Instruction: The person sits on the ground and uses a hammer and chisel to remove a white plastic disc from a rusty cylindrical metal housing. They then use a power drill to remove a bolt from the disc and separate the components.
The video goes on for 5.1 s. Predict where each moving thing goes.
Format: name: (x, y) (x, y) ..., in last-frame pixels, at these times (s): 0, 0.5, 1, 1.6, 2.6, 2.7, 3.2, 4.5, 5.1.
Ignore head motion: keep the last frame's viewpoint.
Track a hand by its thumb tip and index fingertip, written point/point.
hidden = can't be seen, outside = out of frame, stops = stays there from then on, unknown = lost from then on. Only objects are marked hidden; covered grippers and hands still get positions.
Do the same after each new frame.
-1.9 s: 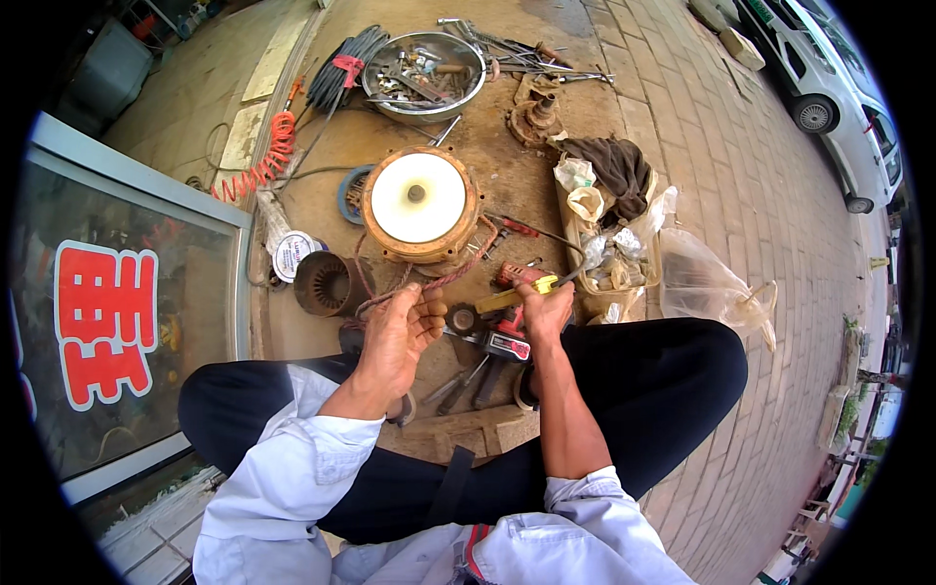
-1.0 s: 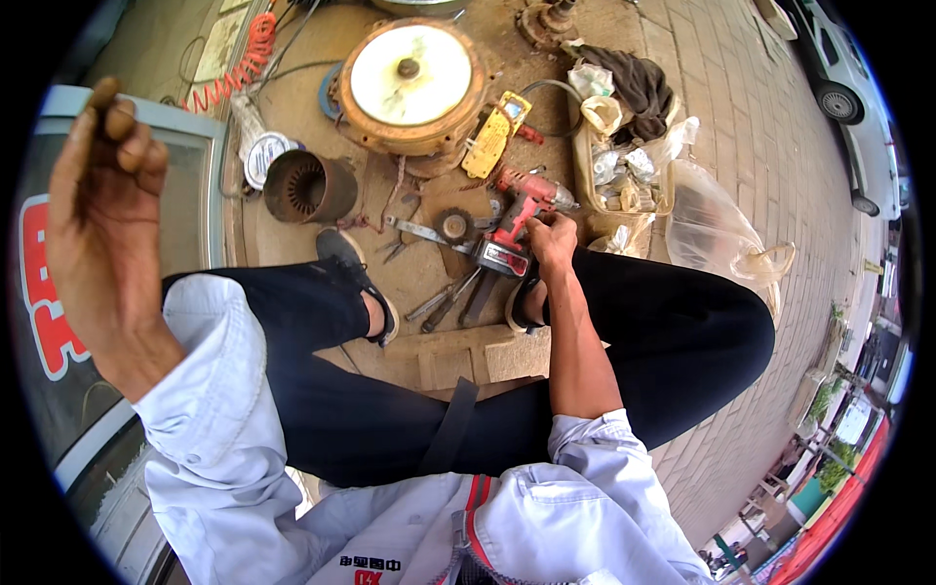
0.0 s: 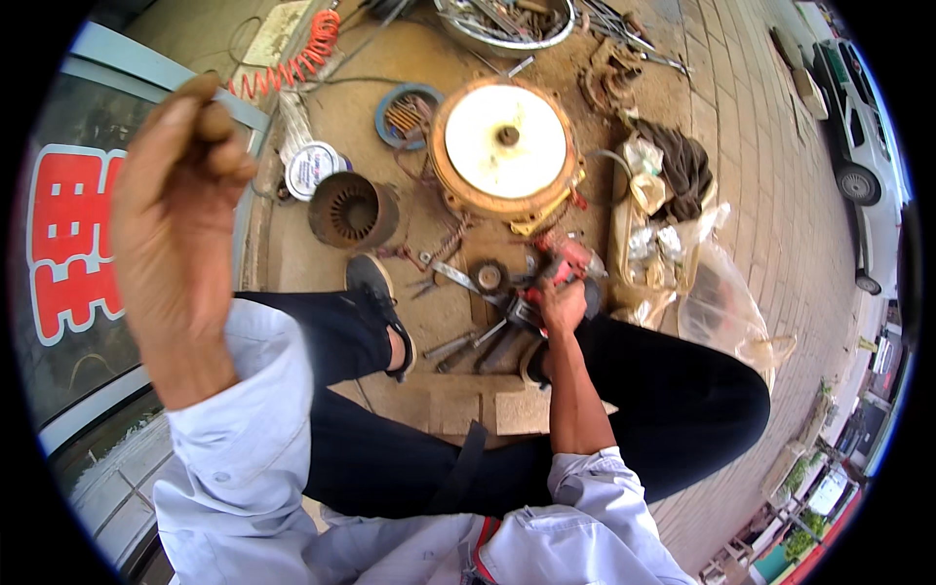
red cordless impact wrench: (560, 273) (538, 318) (566, 307) (809, 309) (693, 380) (698, 392) (692, 406) (701, 384) (694, 355)
dark metal socket: hidden hidden hidden outside (489, 232) (491, 236) (496, 249) (505, 216) (504, 209)
left hand: (175, 112)/(217, 89) (414, 126)/(407, 121) (426, 143)/(416, 135) outside (478, 262)/(515, 205) (481, 265)/(521, 209) (485, 274)/(525, 220) (505, 186)/(515, 188) (498, 180)/(506, 175)
right hand: (542, 281)/(567, 286) (542, 282)/(572, 296) (568, 287)/(575, 288) (728, 296)/(750, 245) (605, 359)/(607, 313) (605, 365)/(610, 314) (605, 372)/(612, 317) (618, 365)/(635, 307) (626, 347)/(644, 290)

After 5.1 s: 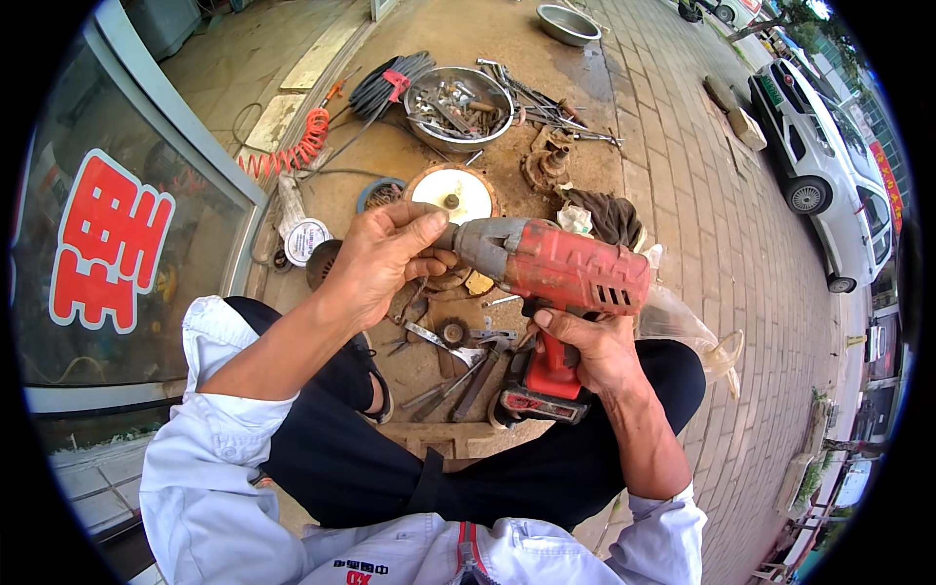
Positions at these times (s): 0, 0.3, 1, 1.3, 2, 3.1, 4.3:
red cordless impact wrench: (559, 278) (561, 280) (512, 146) (495, 146) (503, 150) stops
dark metal socket: (445, 235) (446, 231) (449, 189) (451, 192) stops
left hand: (439, 215)/(446, 218) (441, 211)/(450, 217) (460, 207)/(459, 181) (464, 208)/(456, 188) (478, 243)/(454, 171) stops
right hand: (539, 317)/(547, 280) (541, 327)/(544, 290) (522, 188)/(515, 171) (522, 185)/(516, 169) (524, 196)/(513, 184) (529, 183)/(507, 168) (534, 185)/(515, 168)

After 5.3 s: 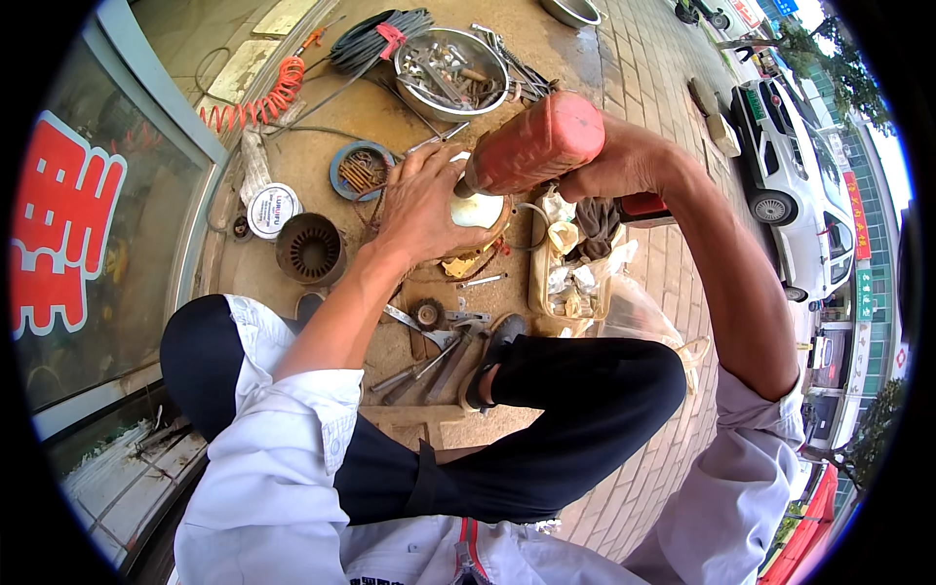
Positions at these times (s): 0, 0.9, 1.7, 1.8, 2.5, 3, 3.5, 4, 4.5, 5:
red cordless impact wrench: (541, 146) (585, 167) (492, 307) (485, 304) (463, 309) stops
white plastic disc: (475, 202) (473, 195) (459, 196) (460, 199) (453, 188) (462, 192) stops
dark metal socket: (465, 187) (473, 185) (451, 189) (451, 193) (462, 181) (531, 172) (551, 210) (524, 251) (509, 274) (511, 267)
left hand: (489, 232)/(467, 161) (471, 210)/(468, 172) (455, 207)/(445, 178) (454, 211)/(447, 184) (445, 199)/(457, 167) (461, 204)/(458, 181) (455, 199)/(455, 176) (446, 207)/(447, 185) stops
right hand: (566, 194)/(543, 164) (590, 217)/(583, 203) (477, 306)/(482, 310) (473, 304)/(480, 308) (457, 196)/(469, 173) (540, 149)/(526, 171) (551, 201)/(556, 210) (516, 259)/(522, 255) (501, 272)/(508, 269) (499, 261)/(507, 260)

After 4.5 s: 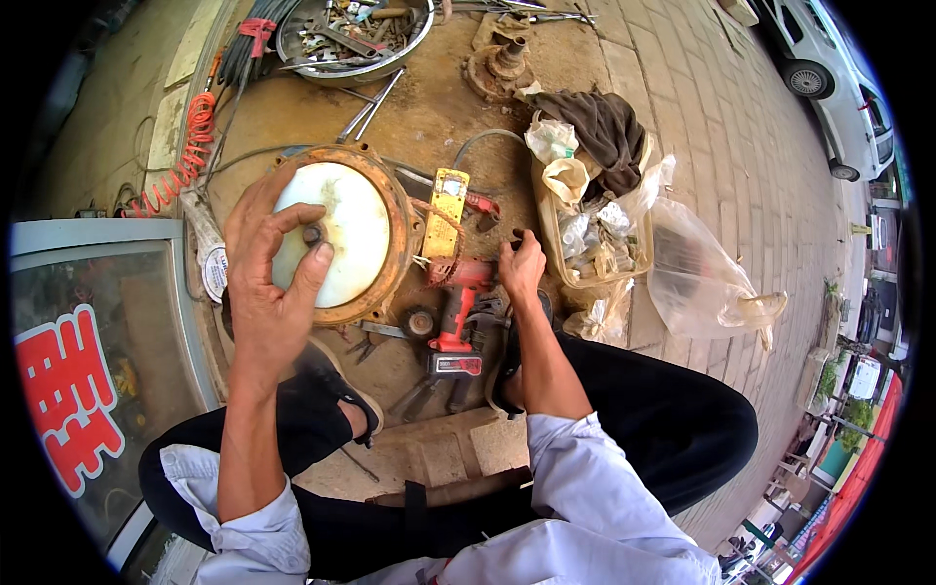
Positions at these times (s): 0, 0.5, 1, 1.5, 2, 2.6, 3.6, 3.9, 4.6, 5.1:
dark metal socket: (518, 240) (518, 230) (594, 267) (509, 235) (520, 119) hidden hidden hidden hidden hidden
left hand: (325, 248)/(313, 220) (324, 254)/(314, 222) (335, 244)/(320, 213) (325, 250)/(314, 221) (339, 244)/(327, 217) (324, 231)/(322, 199) (323, 233)/(318, 208) (324, 236)/(327, 205) (262, 189)/(271, 183) (317, 243)/(316, 214)
right hand: (505, 240)/(515, 232) (500, 227)/(511, 222) (564, 247)/(594, 221) (499, 238)/(508, 229) (512, 133)/(518, 123) (556, 259)/(577, 236) (514, 224)/(541, 199) (511, 225)/(544, 203) (513, 241)/(543, 227) (483, 242)/(485, 234)

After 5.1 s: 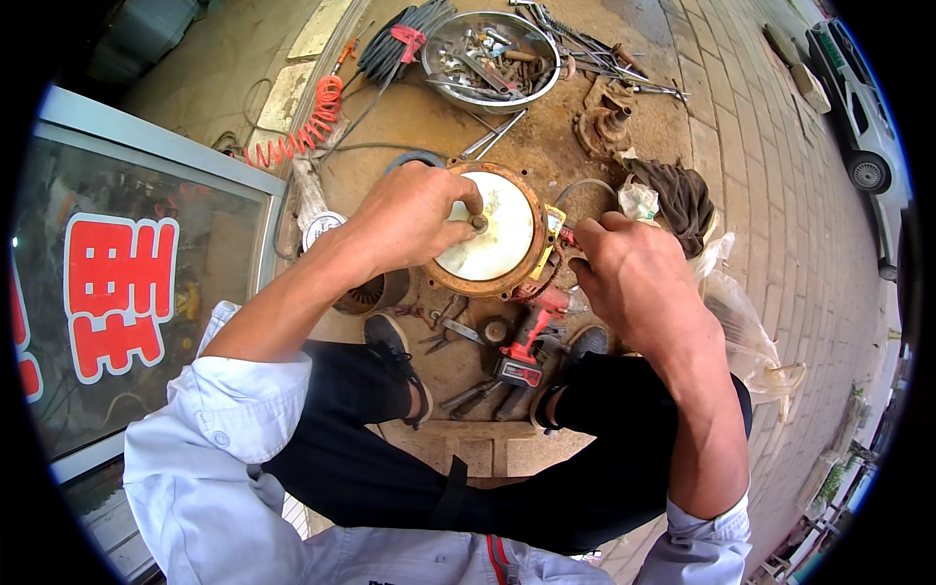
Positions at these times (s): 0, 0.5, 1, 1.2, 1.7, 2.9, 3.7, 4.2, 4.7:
left hand: (466, 229)/(470, 208) (407, 178)/(397, 177) (396, 166)/(387, 162) (392, 162)/(388, 154) (399, 164)/(394, 155) (403, 169)/(395, 160) (399, 160)/(386, 153) (398, 161)/(384, 158) (443, 249)/(432, 186)
right hand: (596, 256)/(598, 251) (520, 276)/(517, 176) (499, 272)/(472, 187) (500, 269)/(477, 188) (499, 257)/(475, 184) (502, 267)/(469, 172) (501, 273)/(467, 182) (501, 269)/(469, 178) (539, 269)/(540, 180)

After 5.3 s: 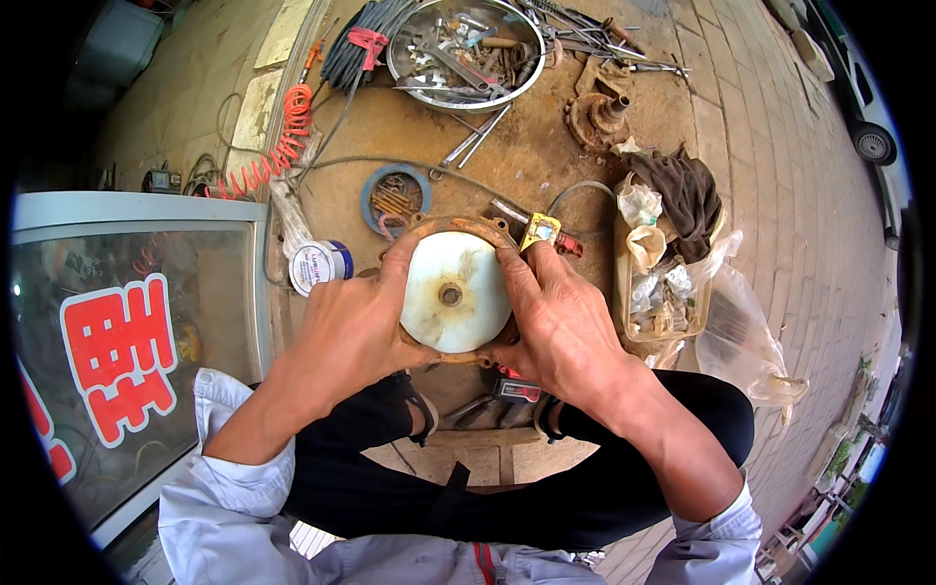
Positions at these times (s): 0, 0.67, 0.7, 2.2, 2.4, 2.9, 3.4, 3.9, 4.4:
white plastic disc: (453, 292) (455, 293) (454, 294) (454, 294) (453, 294) (451, 315) (479, 440) (479, 443) (487, 448)
small metal washer: hidden hidden hidden hidden hidden hidden hidden (384, 345) (392, 278)
left hand: (437, 349)/(422, 226) (430, 349)/(417, 233) (430, 350)/(416, 233) (436, 351)/(420, 228) (435, 354)/(416, 229) (439, 384)/(408, 246) (459, 488)/(452, 376) (396, 366)/(412, 333) (390, 271)/(406, 262)
right hand: (500, 349)/(501, 243) (499, 352)/(501, 242) (498, 353)/(501, 242) (498, 342)/(502, 238) (496, 349)/(493, 233) (495, 381)/(495, 244) (516, 434)/(517, 418) (510, 439)/(510, 415) (516, 443)/(519, 424)

